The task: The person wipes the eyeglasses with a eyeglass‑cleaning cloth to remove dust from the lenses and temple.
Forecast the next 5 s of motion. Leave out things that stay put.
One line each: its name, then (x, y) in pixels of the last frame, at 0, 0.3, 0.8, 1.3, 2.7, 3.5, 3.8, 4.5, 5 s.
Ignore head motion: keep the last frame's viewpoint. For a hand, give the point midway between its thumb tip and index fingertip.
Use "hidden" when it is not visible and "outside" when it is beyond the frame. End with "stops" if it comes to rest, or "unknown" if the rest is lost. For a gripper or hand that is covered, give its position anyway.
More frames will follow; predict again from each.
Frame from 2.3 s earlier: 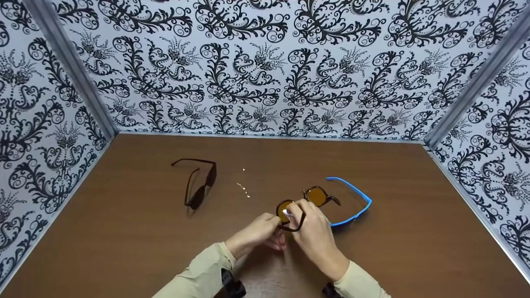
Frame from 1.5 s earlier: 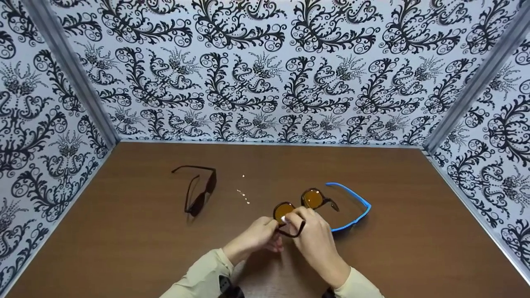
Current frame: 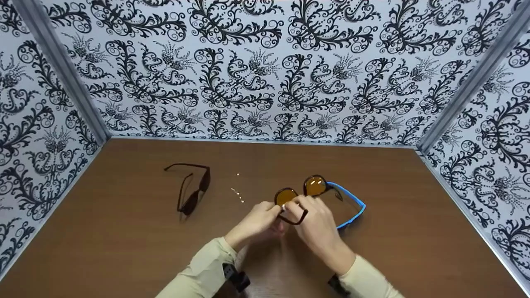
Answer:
white cleaning cloth: (285, 208) (293, 214) (287, 217) (301, 200) (306, 206) (305, 214) (304, 207) (306, 212) (299, 213)
left hand: (286, 216) (287, 216) (283, 214) (277, 215) (274, 223) stops
right hand: (289, 211) (287, 200) (288, 201) (306, 186) (318, 187) (316, 199) (316, 190) (316, 197) (309, 200)

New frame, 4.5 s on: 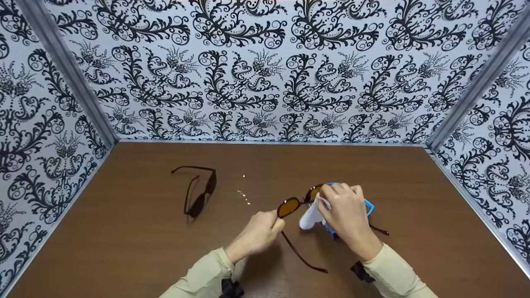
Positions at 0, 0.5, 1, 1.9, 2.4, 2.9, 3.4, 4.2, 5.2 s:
brown sunglasses with amber lenses: (302, 202) (301, 202) (297, 202) (270, 193) (269, 191) (274, 194) (286, 201) (290, 200) (270, 184)
white cleaning cloth: (313, 214) (306, 215) (308, 207) (350, 194) (338, 218) (328, 221) (324, 214) (324, 211) (334, 225)
left hand: (282, 226) (279, 226) (275, 226) (251, 219) (251, 216) (254, 219) (263, 225) (266, 223) (252, 208)
right hand: (323, 199) (316, 201) (318, 196) (371, 182) (351, 205) (331, 209) (325, 201) (326, 198) (331, 213)

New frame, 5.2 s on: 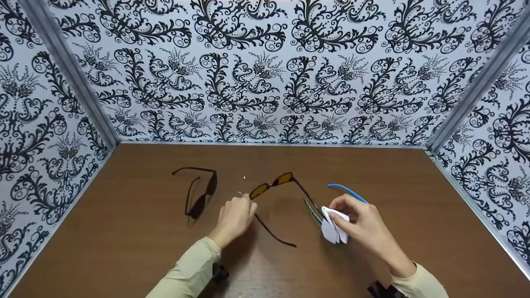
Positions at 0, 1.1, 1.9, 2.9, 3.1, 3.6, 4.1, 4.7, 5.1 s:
brown sunglasses with amber lenses: (271, 185) (271, 187) (283, 195) (297, 205) (298, 207) (288, 196) (277, 190) (273, 187) (273, 185)
white cleaning cloth: (334, 226) (329, 228) (333, 230) (330, 215) (331, 215) (330, 223) (333, 237) (331, 235) (318, 236)
left hand: (253, 209) (251, 210) (260, 217) (270, 228) (271, 230) (263, 218) (255, 210) (254, 204) (254, 205)
right hand: (330, 214) (330, 220) (329, 215) (334, 198) (335, 198) (332, 209) (335, 224) (336, 226) (325, 227)

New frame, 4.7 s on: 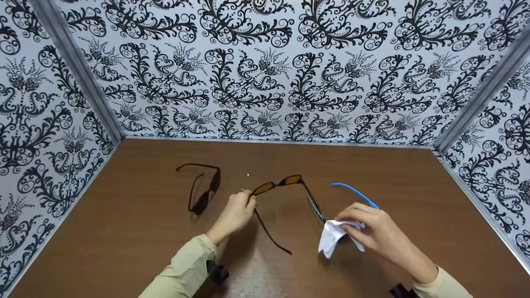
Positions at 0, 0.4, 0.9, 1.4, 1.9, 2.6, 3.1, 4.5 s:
brown sunglasses with amber lenses: (277, 185) (277, 183) (282, 182) (284, 181) (290, 183) (297, 185) (296, 181) (280, 169)
white cleaning cloth: (335, 235) (322, 235) (302, 240) (298, 241) (286, 228) (286, 218) (288, 220) (319, 245)
left hand: (257, 201) (258, 202) (264, 204) (268, 204) (273, 206) (278, 208) (277, 204) (264, 192)
right hand: (340, 226) (329, 227) (311, 235) (298, 235) (286, 222) (283, 212) (286, 217) (323, 236)

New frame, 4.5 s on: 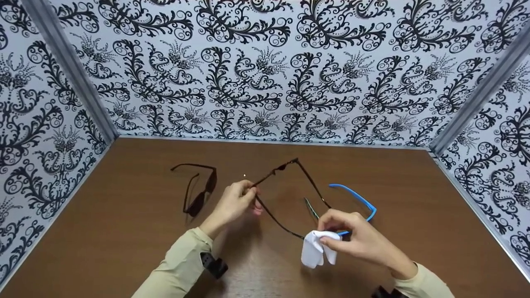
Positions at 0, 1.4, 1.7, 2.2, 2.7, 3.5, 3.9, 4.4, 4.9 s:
brown sunglasses with amber lenses: (277, 170) (288, 184) (289, 186) (294, 187) (294, 187) (257, 170) (252, 166) (256, 151) (281, 181)
white cleaning cloth: (317, 248) (287, 240) (284, 238) (283, 233) (281, 228) (334, 206) (331, 206) (336, 208) (337, 209)
left hand: (261, 193) (270, 210) (272, 210) (275, 211) (273, 208) (239, 191) (233, 185) (234, 168) (250, 192)
right hand: (321, 239) (279, 227) (280, 224) (281, 217) (287, 212) (347, 202) (344, 203) (348, 204) (350, 205)

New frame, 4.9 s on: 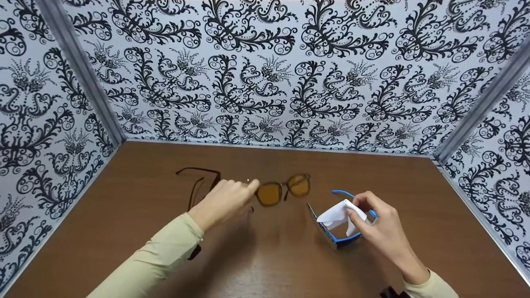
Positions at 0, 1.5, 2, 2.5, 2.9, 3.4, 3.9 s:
brown sunglasses with amber lenses: (284, 186) (262, 217) stops
white cleaning cloth: (340, 214) (367, 217) (380, 216) (376, 217) (383, 219) (394, 213) (370, 214)
blue-framed sunglasses: (358, 234) (358, 234) (358, 234) (356, 235) (357, 233) (360, 201) (342, 180)
left hand: (253, 196) (272, 216) (336, 242) (336, 250) (334, 247) (339, 221) (324, 208)
right hand: (352, 211) (380, 214) (394, 213) (390, 214) (397, 214) (411, 210) (381, 208)

